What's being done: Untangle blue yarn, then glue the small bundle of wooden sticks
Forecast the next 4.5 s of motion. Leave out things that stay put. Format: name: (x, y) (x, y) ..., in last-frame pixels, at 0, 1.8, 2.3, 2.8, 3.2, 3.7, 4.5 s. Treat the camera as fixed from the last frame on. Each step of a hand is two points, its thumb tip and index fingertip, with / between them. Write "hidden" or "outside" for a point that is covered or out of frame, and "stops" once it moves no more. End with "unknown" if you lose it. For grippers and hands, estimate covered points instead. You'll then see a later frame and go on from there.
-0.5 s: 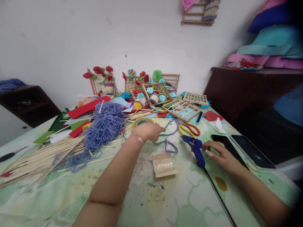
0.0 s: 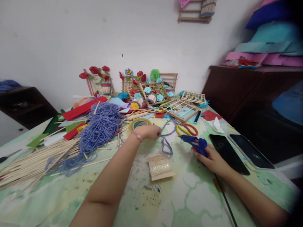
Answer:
blue yarn strand: (166, 134) (151, 103) (158, 85) (138, 123) (149, 121) (160, 100) (154, 105)
blue hot glue gun: (197, 144) (206, 148) stops
left hand: (156, 138)/(159, 139) (141, 96)/(140, 105) unknown
right hand: (195, 153)/(193, 150) (154, 113)/(153, 123) (245, 73)/(242, 80) (140, 118)/(140, 96) (161, 98)/(162, 106) (204, 81)/(195, 99) (179, 95)/(175, 105)

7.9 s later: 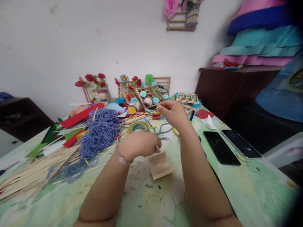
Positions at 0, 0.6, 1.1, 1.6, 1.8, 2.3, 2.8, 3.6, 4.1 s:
blue hot glue gun: (196, 142) (196, 142) (193, 140) (180, 144) (182, 147) (179, 152) (180, 153) (179, 149) (181, 152)
small bundle of wooden sticks: (160, 166) (161, 164) (162, 162) (153, 156) stops
left hand: (156, 147)/(156, 150) (166, 180)/(163, 174) (163, 153)/(155, 161) (154, 149)/(151, 155) (152, 147)/(148, 155) (151, 146)/(149, 154) stops
right hand: (160, 107)/(158, 109) (208, 156)/(212, 150) (189, 142)/(192, 146) (180, 153)/(178, 157) (181, 158)/(181, 158) (179, 163)/(180, 165) (178, 163)/(179, 164) (176, 156)/(178, 154) (210, 134)/(216, 142)

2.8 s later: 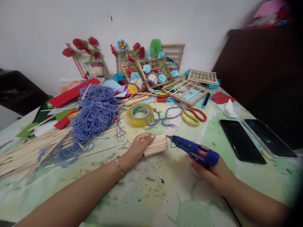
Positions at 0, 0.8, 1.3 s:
blue hot glue gun: (196, 151) (190, 141) (193, 144)
right hand: (189, 160)/(190, 160) (185, 148)/(187, 145) (232, 124)/(237, 134)

